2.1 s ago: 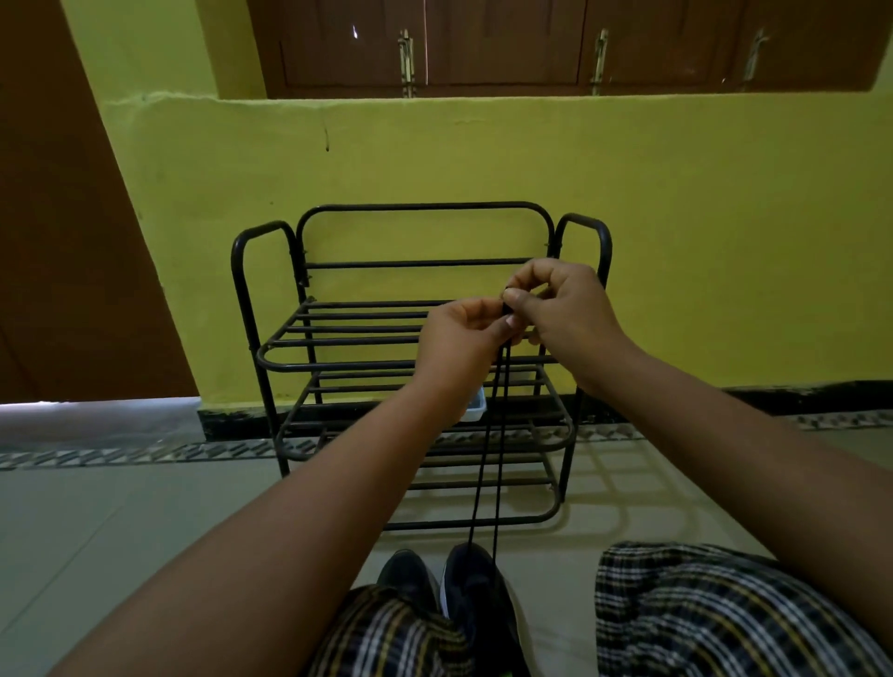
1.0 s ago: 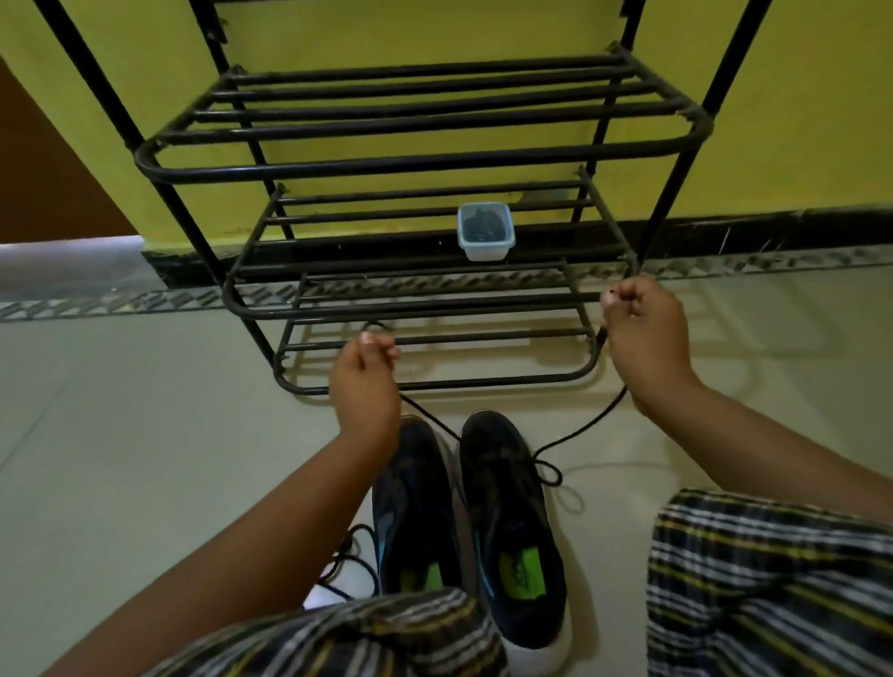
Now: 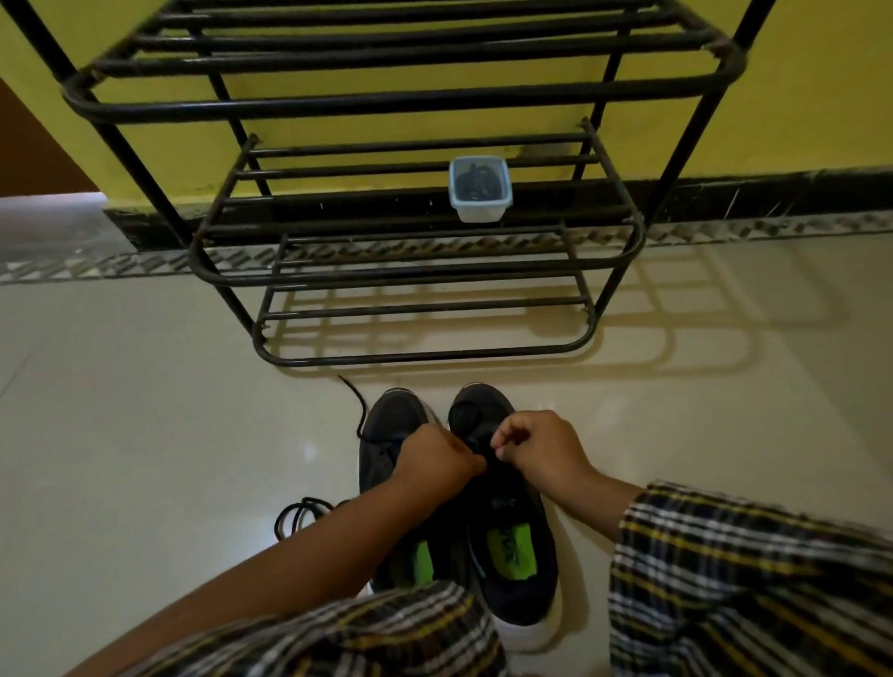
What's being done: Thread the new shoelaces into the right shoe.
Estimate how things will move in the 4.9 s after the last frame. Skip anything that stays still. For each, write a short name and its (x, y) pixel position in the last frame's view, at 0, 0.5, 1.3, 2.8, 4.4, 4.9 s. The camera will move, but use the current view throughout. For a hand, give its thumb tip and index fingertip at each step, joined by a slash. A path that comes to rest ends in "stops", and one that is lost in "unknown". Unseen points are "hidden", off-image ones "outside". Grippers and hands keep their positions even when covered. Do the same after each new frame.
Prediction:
black sneaker with green insole: (505, 514) (496, 516) (498, 519) (509, 520) (509, 534) (505, 530)
black shoelace: (474, 426) (469, 427) (473, 434) (475, 435) (419, 444) (444, 443)
left hand: (479, 461)/(472, 471) (464, 458)/(472, 466) (467, 460)/(474, 461) (472, 447)/(473, 463) (306, 418)/(333, 438) (418, 439)/(393, 393)
right hand: (498, 453)/(493, 452) (499, 450)/(486, 445) (499, 447)/(490, 434) (487, 460)/(490, 450) (497, 486)/(528, 507) (504, 479)/(532, 498)

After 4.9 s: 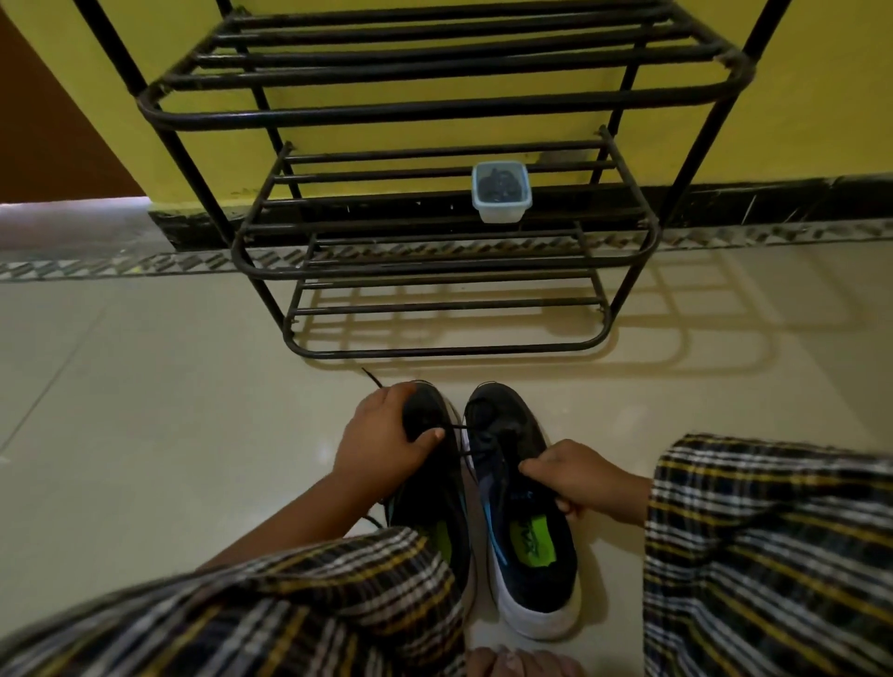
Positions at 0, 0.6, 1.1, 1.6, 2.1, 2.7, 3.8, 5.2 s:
black shoelace: (463, 430) (459, 428) (477, 427) (478, 433) (463, 435) (474, 444) (474, 436) (498, 453)
left hand: (439, 425)/(416, 382) (450, 422)/(453, 433) (479, 372)/(502, 379) (460, 384)/(478, 383) (374, 443)/(376, 431) (365, 439)/(368, 422) (470, 436)/(477, 437) (496, 457)/(502, 463)
right hand: (520, 465)/(547, 481) (521, 458)/(549, 477) (486, 467)/(477, 453) (492, 430)/(502, 457) (541, 413)/(544, 439) (569, 445)/(588, 463) (516, 470)/(552, 481) (508, 492)/(535, 509)

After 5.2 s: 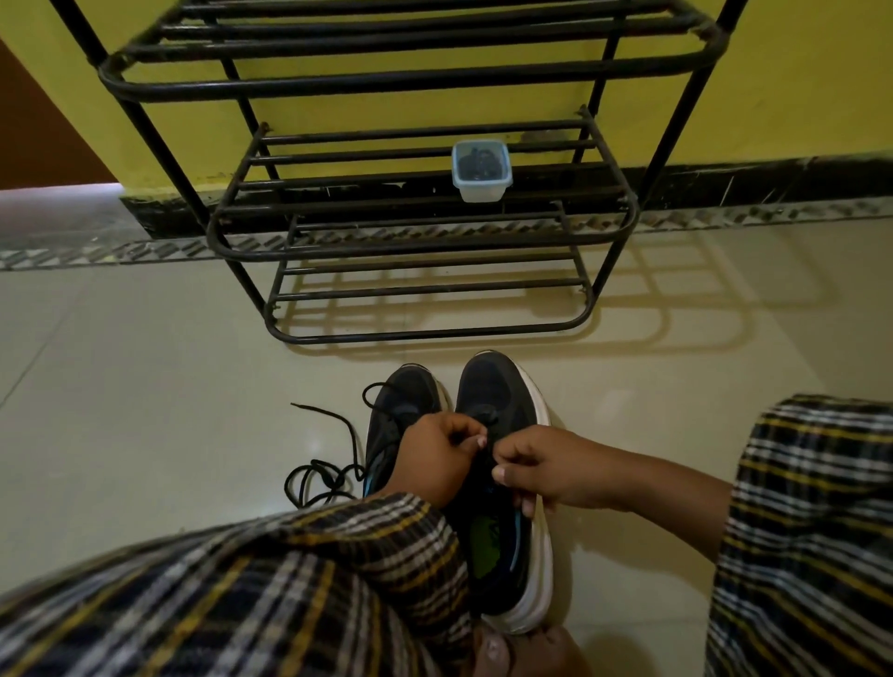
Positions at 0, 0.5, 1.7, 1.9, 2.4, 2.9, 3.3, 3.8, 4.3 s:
black shoelace: (481, 430) (493, 426) (514, 381) (529, 423) (504, 390) (519, 363) (523, 353) (526, 372) (529, 442)
left hand: (480, 434)/(485, 439) (486, 428)/(492, 436) (487, 493)/(485, 430) (490, 491)/(486, 428) (488, 487)/(478, 428) (488, 487)/(477, 426) (490, 483)/(478, 425) (498, 459)/(487, 425) (466, 452)/(474, 437)
right hand: (491, 466)/(518, 480) (509, 425)/(503, 425) (540, 296)/(538, 300) (540, 338)/(536, 350) (515, 353)/(517, 359) (560, 254)/(568, 265) (577, 215)/(587, 225) (538, 288)/(546, 292) (508, 412)/(505, 409)

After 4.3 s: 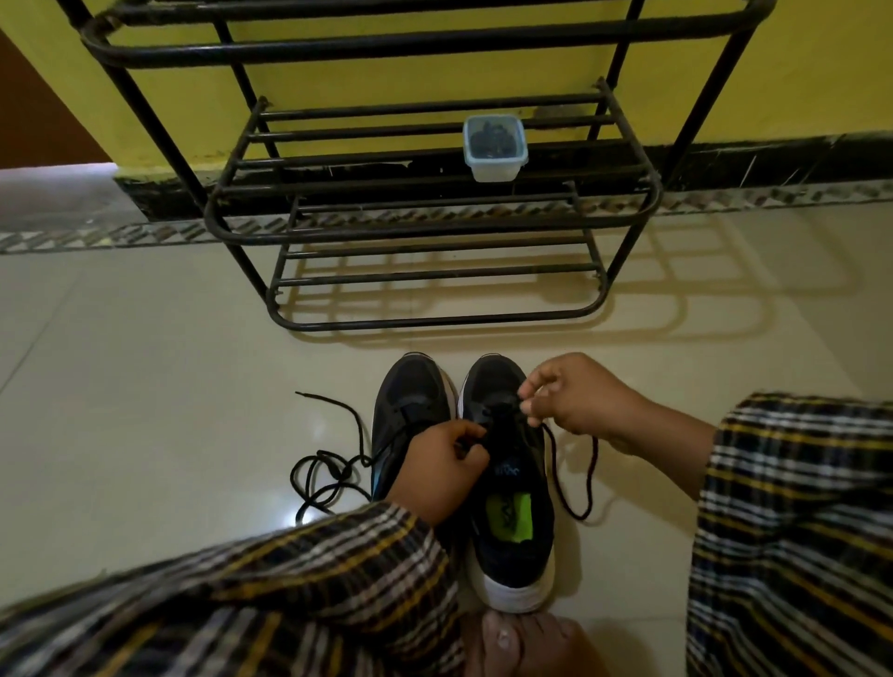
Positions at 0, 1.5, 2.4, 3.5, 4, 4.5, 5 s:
black shoelace: (544, 436) (487, 427) (472, 407) (437, 427) (441, 426) (453, 411) (458, 398)
left hand: (478, 445)/(486, 429) (465, 445)/(482, 420) (444, 373)/(459, 393) (452, 583)/(456, 583) (404, 427)/(402, 428) (403, 355)/(415, 360) (392, 290)/(474, 312)
right hand: (522, 404)/(520, 401) (488, 429)/(496, 439) (503, 447)/(521, 407) (499, 452)/(529, 408) (509, 439)/(537, 424) (515, 421)/(534, 389) (470, 447)/(446, 414)

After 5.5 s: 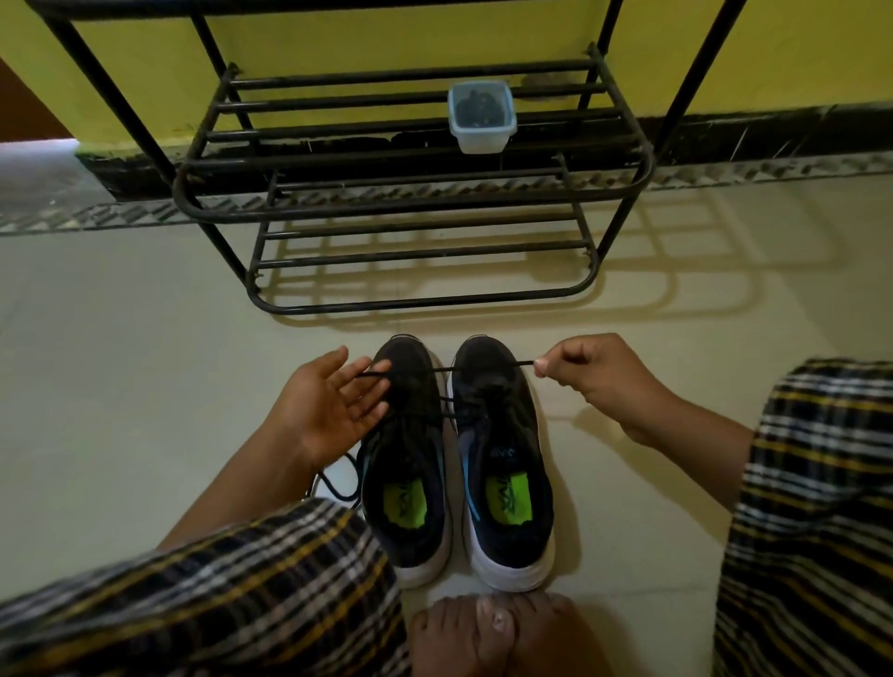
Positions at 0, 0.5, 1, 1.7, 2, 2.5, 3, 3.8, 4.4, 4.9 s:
black shoelace: (449, 370) (452, 373) (477, 384) (483, 400) (487, 411) (487, 414) (488, 415) (491, 414) (494, 416) (494, 401)
left hand: (355, 349)/(380, 356) (362, 372)/(386, 372) (448, 369)/(441, 333) (468, 394)/(470, 398) (478, 414)/(488, 418) (476, 423)/(484, 424) (480, 422)/(485, 426) (484, 412)/(492, 427) (489, 415)/(489, 431) (497, 475)/(494, 411)
right hand: (535, 360)/(533, 373) (560, 362)/(544, 366) (514, 371)/(505, 377) (514, 457)/(546, 457) (512, 462)/(533, 462) (514, 464)/(524, 474) (509, 467)/(525, 473) (507, 469)/(528, 472) (497, 420)/(494, 415) (530, 408)/(516, 414)

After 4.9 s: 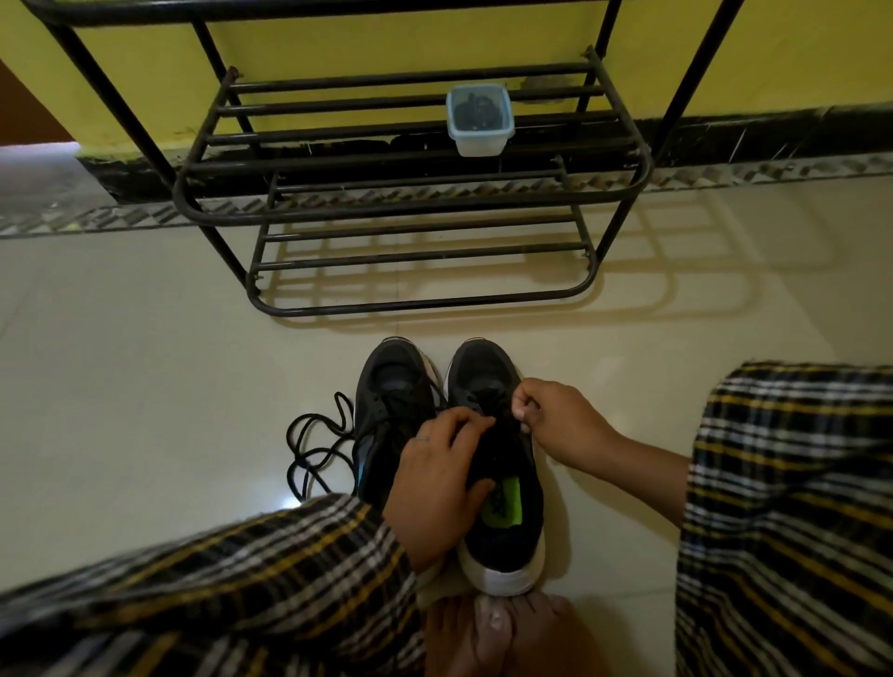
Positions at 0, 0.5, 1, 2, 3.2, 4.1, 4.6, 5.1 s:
black shoelace: (493, 402) (521, 376) (492, 405) (497, 360) (491, 404) (490, 401) (485, 404) (476, 416)
left hand: (495, 476)/(493, 412) (494, 472)/(490, 405) (494, 468)/(487, 406) (495, 466)/(488, 405) (474, 445)/(473, 428) (466, 434)/(473, 407) (463, 436)/(469, 432) (463, 435)/(471, 429)
right hand: (529, 410)/(515, 415) (575, 306)/(559, 315) (517, 418)/(540, 429) (509, 295)/(481, 292) (498, 402)/(484, 388) (528, 376)/(503, 388) (496, 400)/(489, 400) (487, 428)/(481, 420)

